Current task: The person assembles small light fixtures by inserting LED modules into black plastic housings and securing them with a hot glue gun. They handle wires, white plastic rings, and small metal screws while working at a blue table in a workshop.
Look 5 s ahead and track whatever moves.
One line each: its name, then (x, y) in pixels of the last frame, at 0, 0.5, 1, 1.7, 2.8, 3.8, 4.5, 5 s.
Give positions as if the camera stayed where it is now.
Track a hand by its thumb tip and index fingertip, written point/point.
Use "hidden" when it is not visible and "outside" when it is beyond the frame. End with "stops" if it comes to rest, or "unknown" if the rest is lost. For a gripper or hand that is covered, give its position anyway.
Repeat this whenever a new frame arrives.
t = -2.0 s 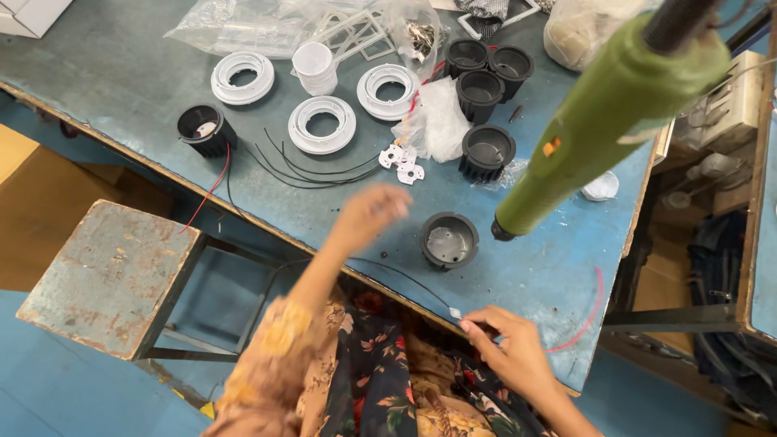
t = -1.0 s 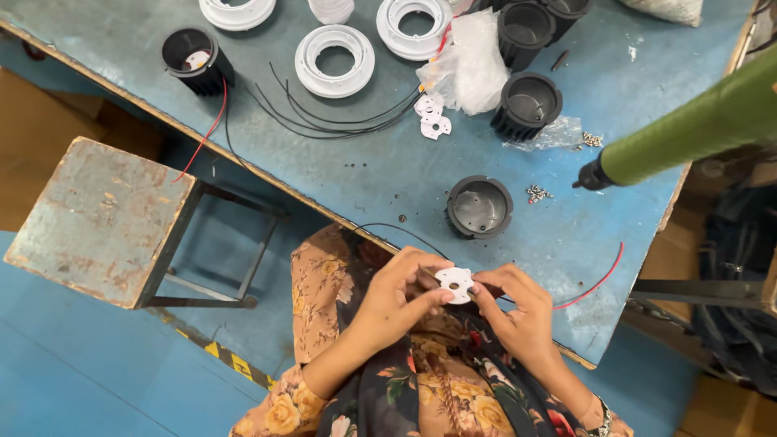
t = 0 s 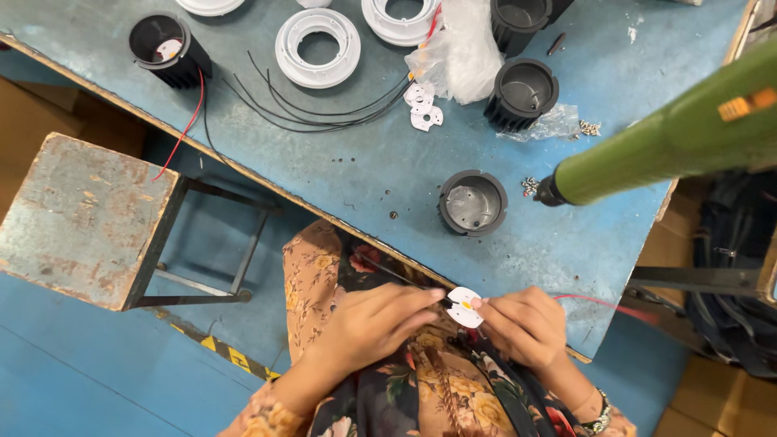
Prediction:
white plastic LED holder disc: (465, 307) (464, 322) (461, 321) (457, 308) (458, 310) (498, 341) (575, 360) (616, 357)
LED chip with red and black wires: (466, 306) (465, 321) (463, 321) (460, 310) (460, 310) (496, 337) (567, 354) (602, 353)
left hand: (433, 316)/(436, 288) (444, 326)/(447, 313) (452, 320)/(437, 316) (456, 309)/(453, 299) (455, 308)/(461, 298) (475, 340)/(486, 332) (556, 367)/(567, 349) (574, 363)/(593, 342)
right hand: (480, 311)/(480, 302) (477, 322)/(477, 315) (473, 327)/(480, 326) (476, 326)/(473, 320) (466, 323)/(467, 310) (501, 341)/(508, 335) (557, 349)/(578, 352) (664, 295)/(674, 291)

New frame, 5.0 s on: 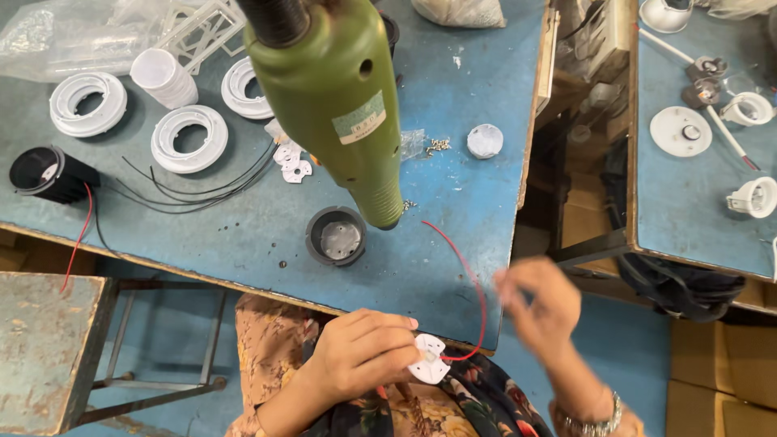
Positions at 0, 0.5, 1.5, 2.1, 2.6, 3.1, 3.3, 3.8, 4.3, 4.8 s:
white plastic LED holder disc: (429, 358) (398, 338) (365, 333) (351, 337) (349, 334) (348, 337) (347, 336) (347, 337) (355, 325) (347, 327)
LED chip with red and black wires: (430, 357) (399, 335) (366, 330) (352, 335) (350, 332) (349, 335) (349, 334) (348, 334) (356, 323) (348, 324)
thin white applicator stick: hidden (491, 149) (505, 147) (522, 149) (513, 151) (513, 139) (517, 137) (530, 141) (492, 245) (392, 321)
left hand: (414, 374)/(413, 349) (385, 350)/(380, 330) (355, 346)/(345, 325) (344, 349)/(332, 329) (343, 348)/(330, 328) (343, 350)/(330, 330) (341, 351)/(327, 330) (338, 350)/(326, 330) (343, 339)/(335, 321) (337, 333)/(327, 319)
right hand: (496, 285)/(502, 279) (492, 148)/(495, 144) (515, 154)/(515, 143) (525, 157)/(526, 147) (532, 160)/(533, 154) (528, 148)/(530, 142) (532, 146)/(534, 139) (534, 142)/(536, 135) (505, 245)/(509, 249) (420, 319)/(418, 318)

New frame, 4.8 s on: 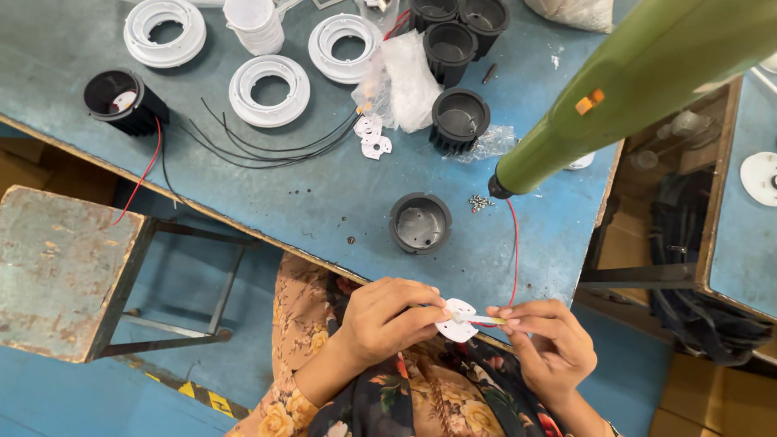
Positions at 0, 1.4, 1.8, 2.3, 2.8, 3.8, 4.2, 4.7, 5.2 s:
white plastic LED holder disc: (458, 320) (461, 327) (462, 326) (463, 325) (462, 323) (459, 322) (459, 321) (451, 320) (441, 317)
LED chip with red and black wires: (459, 318) (462, 325) (463, 323) (464, 322) (463, 320) (461, 319) (460, 319) (452, 316) (442, 315)
thin white applicator stick: (482, 319) (487, 326) (492, 324) (491, 323) (486, 324) (492, 323) (500, 325) (599, 161) (607, 164)
left hand: (440, 324)/(442, 310) (436, 328)/(445, 319) (434, 329)/(446, 318) (437, 327)/(448, 317) (436, 326)/(447, 315) (433, 325)/(446, 315) (432, 323)/(445, 314) (425, 323)/(436, 312) (419, 320)/(421, 309)
right hand: (511, 322)/(514, 321) (519, 320)/(514, 324) (523, 321)/(529, 319) (526, 317)/(520, 313) (515, 323)/(514, 321) (521, 320)/(523, 322) (535, 322)/(539, 325) (616, 169)/(622, 166) (616, 158)/(621, 163)

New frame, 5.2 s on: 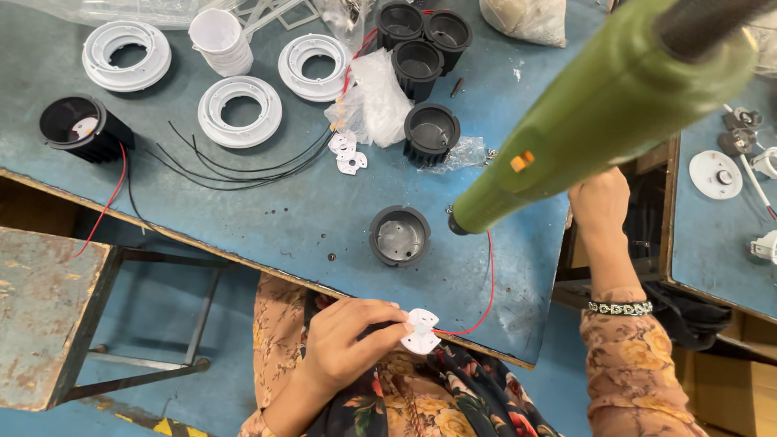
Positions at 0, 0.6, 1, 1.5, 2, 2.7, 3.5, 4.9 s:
thin white applicator stick: (568, 171) (576, 173) (581, 174) (467, 326) (459, 328) (462, 326) (464, 322) hidden
right hand: (576, 164)/(580, 169) (556, 178)/(576, 157) (594, 173)/(587, 174) (497, 325)/(492, 316) (485, 329)/(482, 320) (487, 326)/(489, 318) (491, 323)/(494, 315) (564, 168)/(573, 161)

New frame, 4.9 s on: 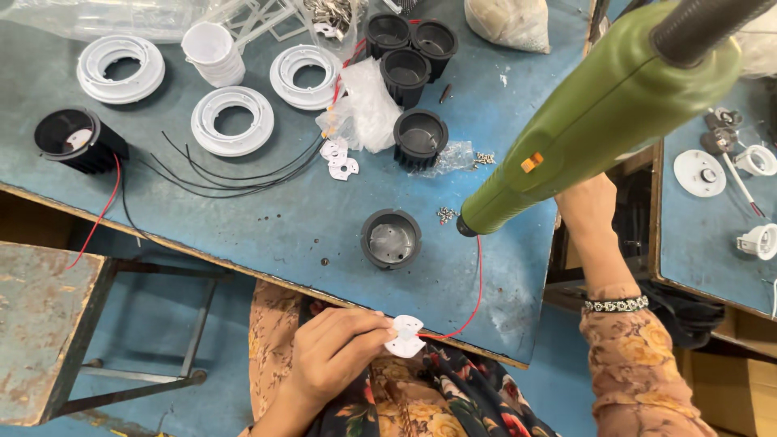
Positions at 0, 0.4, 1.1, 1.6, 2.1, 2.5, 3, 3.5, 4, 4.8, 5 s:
white plastic LED holder disc: (404, 336) (406, 331) (408, 328) (411, 331) (407, 287) (399, 252) (401, 237) (400, 238) (399, 238) hidden hidden
LED chip with red and black wires: (406, 334) (407, 328) (408, 326) (411, 329) (407, 288) (399, 253) (401, 237) (395, 241) stops
left hand: (386, 342)/(386, 329) (387, 335)/(386, 324) (393, 333)/(387, 321) (388, 333)/(389, 325) (390, 294)/(381, 285) (386, 252)/(385, 243) (394, 230)/(396, 228) stops
right hand: (555, 170)/(563, 163) (548, 172)/(546, 159) (425, 328)/(430, 324) (426, 331)/(430, 325) (419, 294)/(426, 290) (412, 258)/(415, 258) (411, 244)/(420, 245) (404, 242)/(416, 247) (408, 251)/(417, 252) (395, 281)/(403, 246) (397, 278)/(403, 246)

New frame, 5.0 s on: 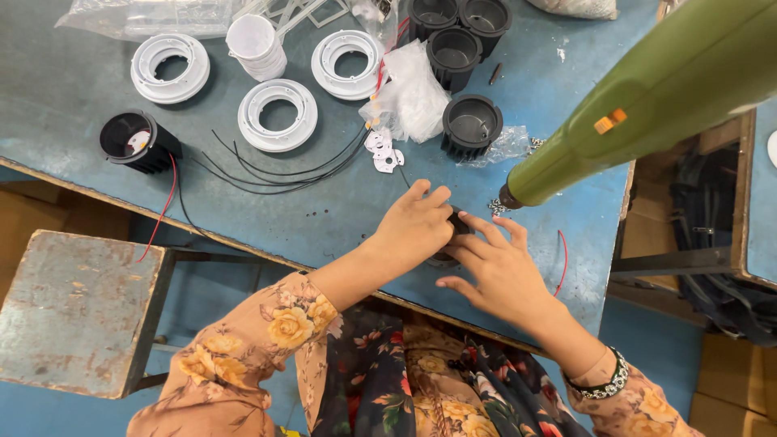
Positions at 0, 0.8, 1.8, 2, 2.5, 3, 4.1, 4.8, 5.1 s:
LED chip with red and black wires: (443, 246) (441, 250) (454, 268) stops
black round light housing: (447, 238) (446, 241) (453, 269) stops
left hand: (436, 232)/(433, 231) (439, 234)/(439, 233) (441, 265)/(441, 262) stops
right hand: (440, 284)/(446, 249) (413, 280)/(476, 216) (439, 298)/(463, 234) stops

